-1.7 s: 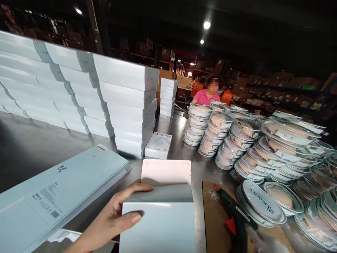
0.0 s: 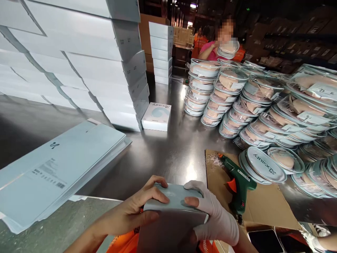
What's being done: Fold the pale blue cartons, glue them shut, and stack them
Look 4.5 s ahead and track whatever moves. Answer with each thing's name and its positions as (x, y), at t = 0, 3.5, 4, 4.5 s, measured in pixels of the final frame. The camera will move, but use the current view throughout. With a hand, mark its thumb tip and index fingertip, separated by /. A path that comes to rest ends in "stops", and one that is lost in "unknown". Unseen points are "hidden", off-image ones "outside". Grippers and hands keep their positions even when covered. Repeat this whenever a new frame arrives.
pale blue carton: (171, 218) (191, 172) (181, 176) (162, 186)
round clear case with beige pads: (263, 166) hidden (183, 166) (164, 175)
left hand: (157, 214)/(165, 207) (165, 194)/(171, 152) (158, 198)/(160, 157) (125, 206)/(146, 173)

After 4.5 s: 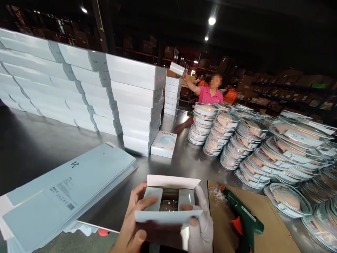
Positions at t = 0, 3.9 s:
pale blue carton: (168, 213) (188, 181)
left hand: (139, 229)/(156, 198) (149, 186)/(145, 169)
right hand: (189, 218)/(180, 200) (195, 192)/(197, 180)

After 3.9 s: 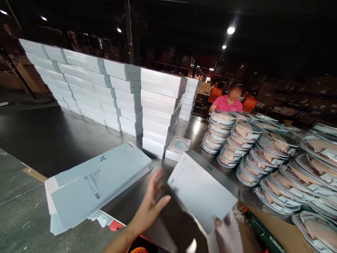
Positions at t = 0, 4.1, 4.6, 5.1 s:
pale blue carton: (203, 191) (181, 144) stops
pale blue carton: (97, 181) (189, 246) (184, 252) outside
green hot glue gun: (263, 235) outside outside outside
left hand: (166, 191)/(162, 173) outside/(184, 232) outside/(174, 230) outside/(177, 235)
right hand: (211, 205)/(212, 192) outside/(219, 252) outside outside/(206, 220)

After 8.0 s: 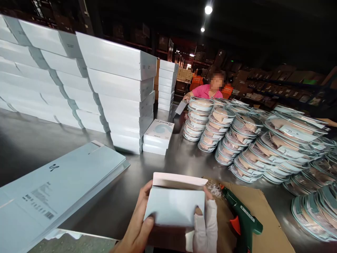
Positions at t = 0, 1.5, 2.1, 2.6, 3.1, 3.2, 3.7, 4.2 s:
pale blue carton: (175, 207) (186, 194) (176, 199) (176, 198) (173, 199) (173, 198) (186, 157) (158, 122)
pale blue carton: (53, 188) (53, 188) (53, 188) (53, 188) (53, 188) (53, 188) (53, 188) (68, 186)
green hot glue gun: (242, 216) (206, 210) (257, 214) (255, 223) (255, 223) (255, 223) (255, 223) hidden
left hand: (151, 215)/(159, 195) (178, 204)/(182, 187) (166, 201)/(169, 183) (163, 212)/(168, 193) (163, 212)/(170, 208) (163, 209)/(167, 201) (122, 179)/(124, 169) (68, 156)/(47, 163)
right hand: (196, 209)/(201, 187) (194, 221)/(194, 207) (245, 219)/(230, 220) (218, 207)/(228, 175) (184, 215)/(180, 202) (188, 213)/(190, 192) (189, 177)/(196, 163) (159, 138)/(162, 125)

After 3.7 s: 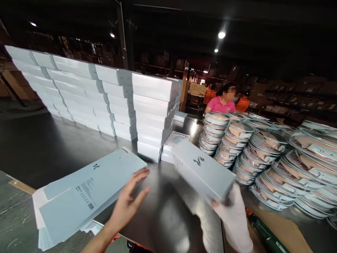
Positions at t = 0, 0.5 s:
pale blue carton: (203, 170) (177, 135)
pale blue carton: (90, 186) (102, 186)
left hand: (148, 184)/(148, 176) (106, 160)/(91, 164)
right hand: (207, 191)/(213, 177) (177, 150)/(180, 138)

